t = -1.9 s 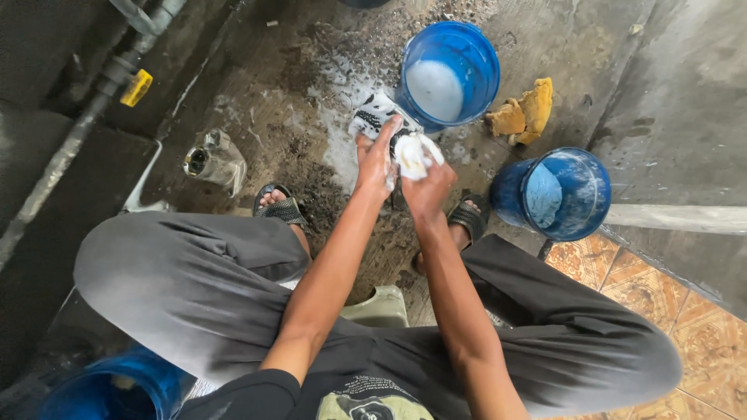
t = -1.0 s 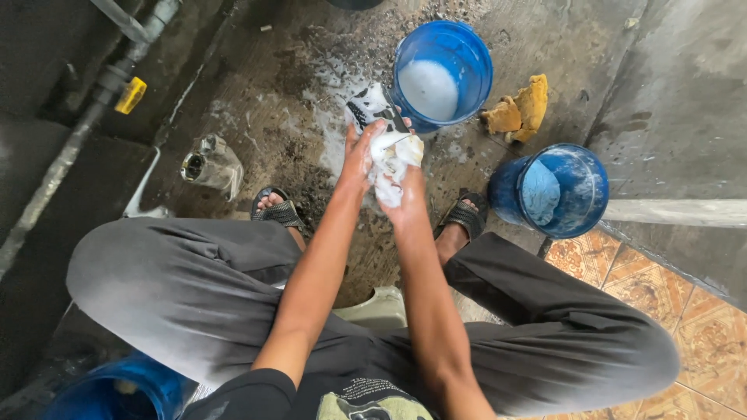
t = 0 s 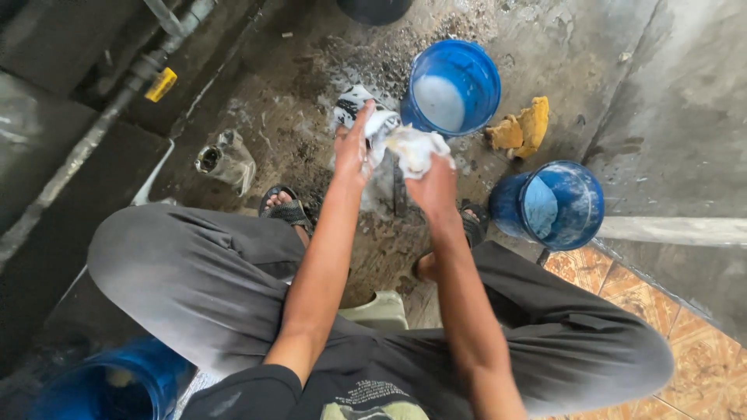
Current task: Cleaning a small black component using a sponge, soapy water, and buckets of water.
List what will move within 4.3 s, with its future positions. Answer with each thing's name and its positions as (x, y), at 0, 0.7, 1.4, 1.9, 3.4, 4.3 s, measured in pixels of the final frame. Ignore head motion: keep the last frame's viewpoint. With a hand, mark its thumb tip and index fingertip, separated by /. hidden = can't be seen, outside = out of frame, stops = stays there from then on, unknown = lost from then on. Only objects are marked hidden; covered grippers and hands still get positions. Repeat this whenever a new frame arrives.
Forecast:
black cylindrical metal casing: (363, 117) (351, 108) outside outside outside outside
soapy yellow sponge: (418, 149) (480, 93) (424, 65) stops
left hand: (367, 106)/(352, 130) (351, 97)/(363, 100) outside outside outside outside
right hand: (407, 167)/(416, 158) (481, 125)/(479, 101) outside outside outside outside

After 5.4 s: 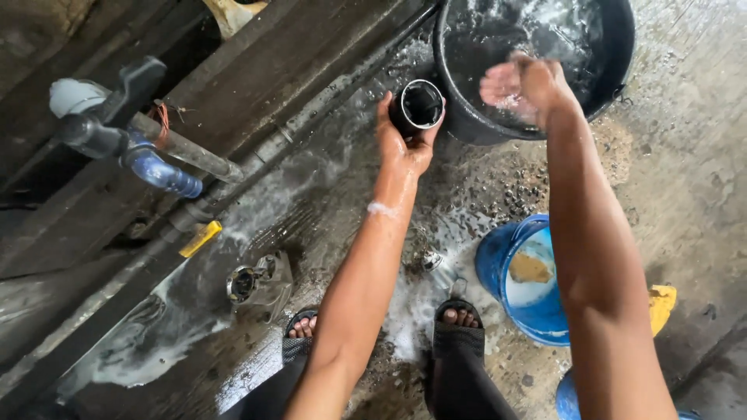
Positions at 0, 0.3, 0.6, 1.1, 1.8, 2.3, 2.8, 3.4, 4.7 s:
black cylindrical metal casing: (417, 107) (413, 117) (414, 125) (405, 107) (389, 129) (413, 148) (421, 106) (416, 114) (423, 99)
left hand: (389, 90)/(413, 89) (387, 96)/(420, 93) (396, 102)/(425, 102) (389, 94)/(406, 101) (391, 114)/(400, 124) (424, 174)/(404, 128) (411, 123)/(430, 76) (410, 137)/(424, 87) (420, 117)/(429, 70)
right hand: (520, 57)/(487, 75) (436, 75)/(415, 85) (537, 80)/(531, 82) (424, 115)/(403, 131) (422, 166)/(396, 177) (537, 95)/(543, 91) (486, 43)/(482, 38) (447, 87)/(433, 107) (440, 161)/(412, 123)

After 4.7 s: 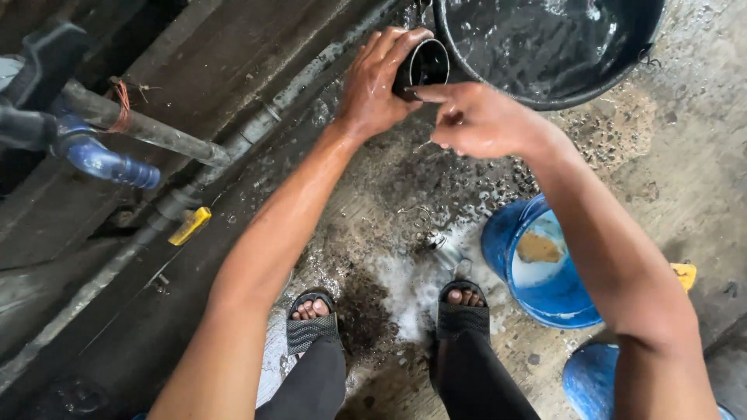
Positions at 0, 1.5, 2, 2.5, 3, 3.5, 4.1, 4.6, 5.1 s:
black cylindrical metal casing: (423, 68) (416, 110) (411, 95) (419, 84) (411, 85) (401, 71) (400, 72) (412, 63) (409, 61)
left hand: (420, 89)/(428, 34) (421, 139)/(425, 78) (410, 129)/(413, 60) (423, 114)/(411, 37) (424, 120)/(422, 54) (427, 103)/(409, 45) (384, 33)/(413, 57) (384, 30)/(396, 43) (375, 42)/(395, 41)
right hand: (442, 138)/(411, 96) (377, 101)/(373, 82) (538, 28)/(527, 25) (473, 68)/(420, 58) (524, 33)/(495, 35) (491, 3)/outside (420, 72)/(404, 88) (536, 61)/(529, 58) (515, 17)/(522, 2)

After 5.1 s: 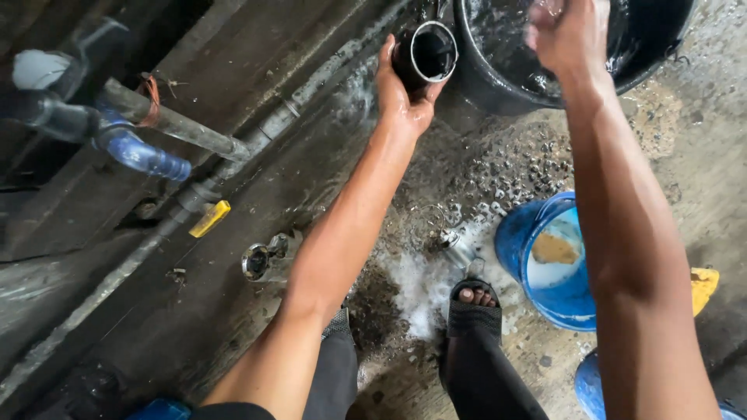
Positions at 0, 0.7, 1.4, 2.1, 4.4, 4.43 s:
black cylindrical metal casing: (425, 56) (421, 69) (429, 87) (423, 83) outside outside
left hand: (391, 37)/(411, 36) (396, 40)/(426, 46) (398, 67)/(421, 83) (399, 37)/(445, 59) unknown
right hand: (535, 12)/outside outside (443, 52)/(431, 51) (478, 60)/(431, 53) outside outside

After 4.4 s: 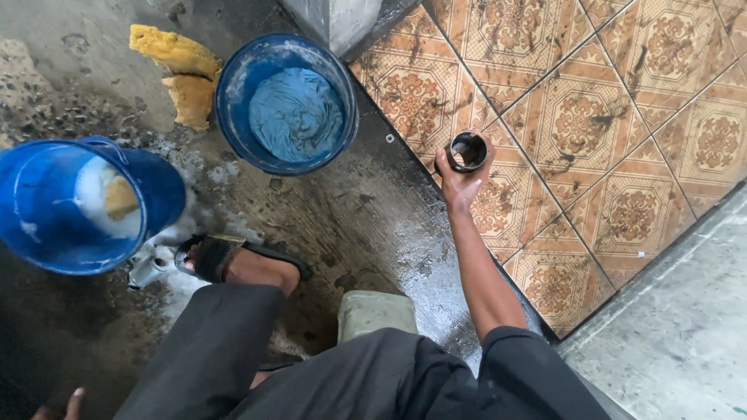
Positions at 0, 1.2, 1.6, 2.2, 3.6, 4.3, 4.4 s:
black cylindrical metal casing: (467, 152) (273, 290) hidden hidden hidden hidden hidden
small silver cylindrical solenoid: (145, 270) hidden (131, 265) outside outside outside outside
right hand: (434, 144)/(476, 131) (174, 229)/(187, 208) outside outside outside outside outside

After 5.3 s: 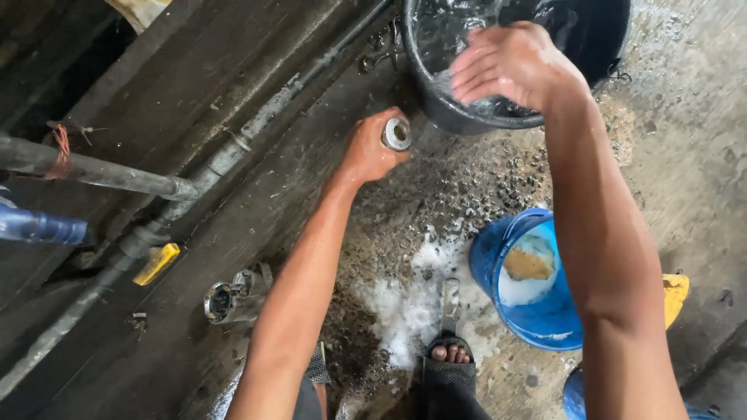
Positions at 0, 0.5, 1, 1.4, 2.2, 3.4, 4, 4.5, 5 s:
small silver cylindrical solenoid: (396, 134) (375, 149) (396, 124) (388, 119) (526, 173) outside hidden hidden hidden
gray cast metal housing: (237, 299) (237, 299) (237, 299) (237, 299) (237, 299) (237, 299) (237, 299) (250, 286) (266, 299)
left hand: (407, 152)/(405, 128) (400, 142)/(386, 157) (369, 82)/(415, 97) (340, 84)/(400, 101) (494, 112)/(535, 131) (339, 246)/(297, 221) (293, 304)/(258, 281) (265, 291)/(232, 263) (279, 301)/(267, 273)
right hand: (468, 37)/(452, 73) (497, 57)/(498, 52) (431, 102)/(398, 105) (513, 43)/(513, 56) (547, 178)/(543, 135) outside outside unknown

